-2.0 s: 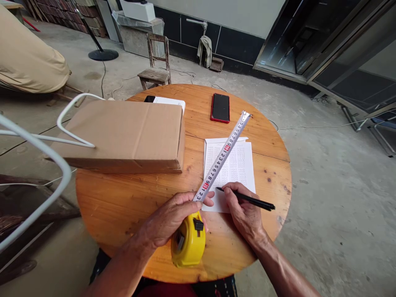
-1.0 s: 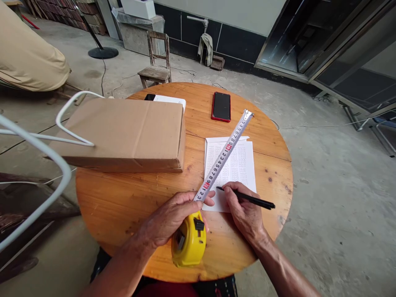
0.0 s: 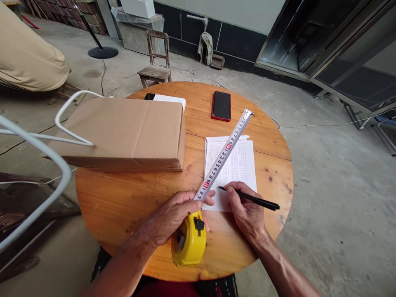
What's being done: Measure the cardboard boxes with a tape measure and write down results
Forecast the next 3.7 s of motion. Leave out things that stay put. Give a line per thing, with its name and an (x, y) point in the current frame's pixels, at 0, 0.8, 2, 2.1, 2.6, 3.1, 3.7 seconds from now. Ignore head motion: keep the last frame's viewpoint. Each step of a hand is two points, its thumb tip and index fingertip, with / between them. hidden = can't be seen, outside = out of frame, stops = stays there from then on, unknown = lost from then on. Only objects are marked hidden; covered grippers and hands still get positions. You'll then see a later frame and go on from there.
black pen: (249, 197) (248, 197) (250, 196) (249, 196) (262, 197) (251, 213) (249, 197)
right hand: (229, 188)/(225, 191) (228, 189)/(224, 192) (230, 187)/(226, 191) (230, 187)/(226, 192) (240, 184)/(235, 186) (230, 199)/(223, 197) (253, 192)/(238, 178)

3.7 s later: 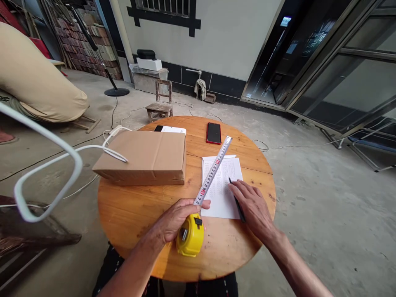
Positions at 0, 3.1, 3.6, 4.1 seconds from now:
yellow tape measure: (191, 235) hidden hidden (123, 265)
black pen: (236, 200) (218, 205) stops
brown cardboard box: (144, 157) (141, 167) (142, 164) (142, 150)
right hand: (240, 198)/(227, 187) (162, 187)/(163, 145) (158, 170)/(155, 143) (155, 126)/(157, 131)

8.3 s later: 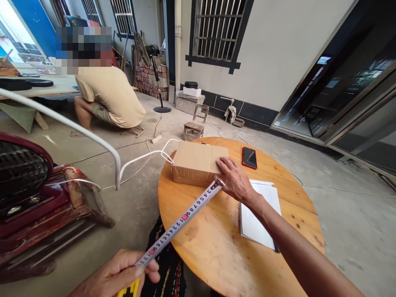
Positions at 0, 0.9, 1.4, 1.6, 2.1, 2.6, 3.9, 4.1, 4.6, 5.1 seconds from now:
yellow tape measure: hidden (132, 292) (163, 288) (199, 279) (243, 242) (233, 235) (239, 239) stops
black pen: (275, 245) (275, 245) (275, 245) (280, 224) (282, 224) (311, 204) (287, 213) stops
right hand: (217, 177)/(215, 162) (225, 175)/(224, 162) (287, 228)/(273, 219) (287, 235)/(265, 224) (276, 232)/(269, 231) (307, 220)/(288, 221) (267, 221)/(262, 221) stops

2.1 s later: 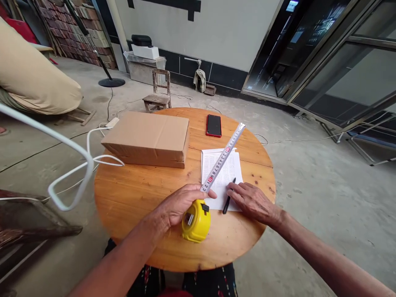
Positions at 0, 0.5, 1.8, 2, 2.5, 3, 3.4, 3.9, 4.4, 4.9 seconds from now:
yellow tape measure: (196, 221) (187, 216) (192, 219) stops
black pen: (229, 196) (251, 168) (235, 180) (235, 179) (234, 180) (235, 179) stops
left hand: (211, 196)/(217, 195) (202, 189)/(209, 194) (207, 195)/(217, 199) stops
right hand: (235, 196)/(230, 197) (259, 181)/(245, 185) (226, 189)/(222, 190) (226, 189)/(222, 191) (225, 189)/(221, 192) (228, 189)/(223, 191) stops

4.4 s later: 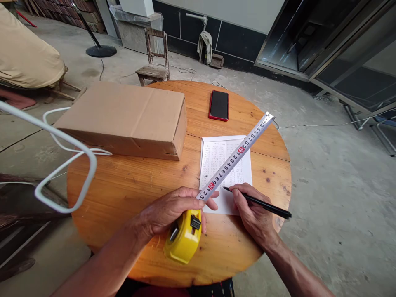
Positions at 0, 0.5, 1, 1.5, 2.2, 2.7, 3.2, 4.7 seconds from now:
right hand: (235, 192)/(229, 192) (234, 192)/(229, 192) (234, 191)/(228, 193) (233, 191)/(228, 193) (235, 190)/(230, 191) (235, 191)/(229, 192) (238, 189)/(233, 192) (243, 189)/(238, 178)

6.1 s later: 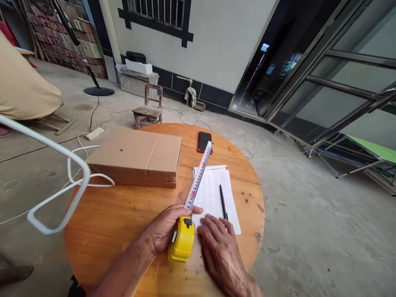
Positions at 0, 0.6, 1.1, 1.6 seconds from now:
yellow tape measure: (182, 239) (171, 254) outside outside
left hand: (194, 211)/(201, 211) (183, 214)/(196, 216) (108, 263)/(136, 256) (92, 258)/(120, 254)
right hand: (207, 239)/(196, 231) (209, 240)/(200, 234) (159, 161)/(164, 144) (149, 155)/(161, 139)

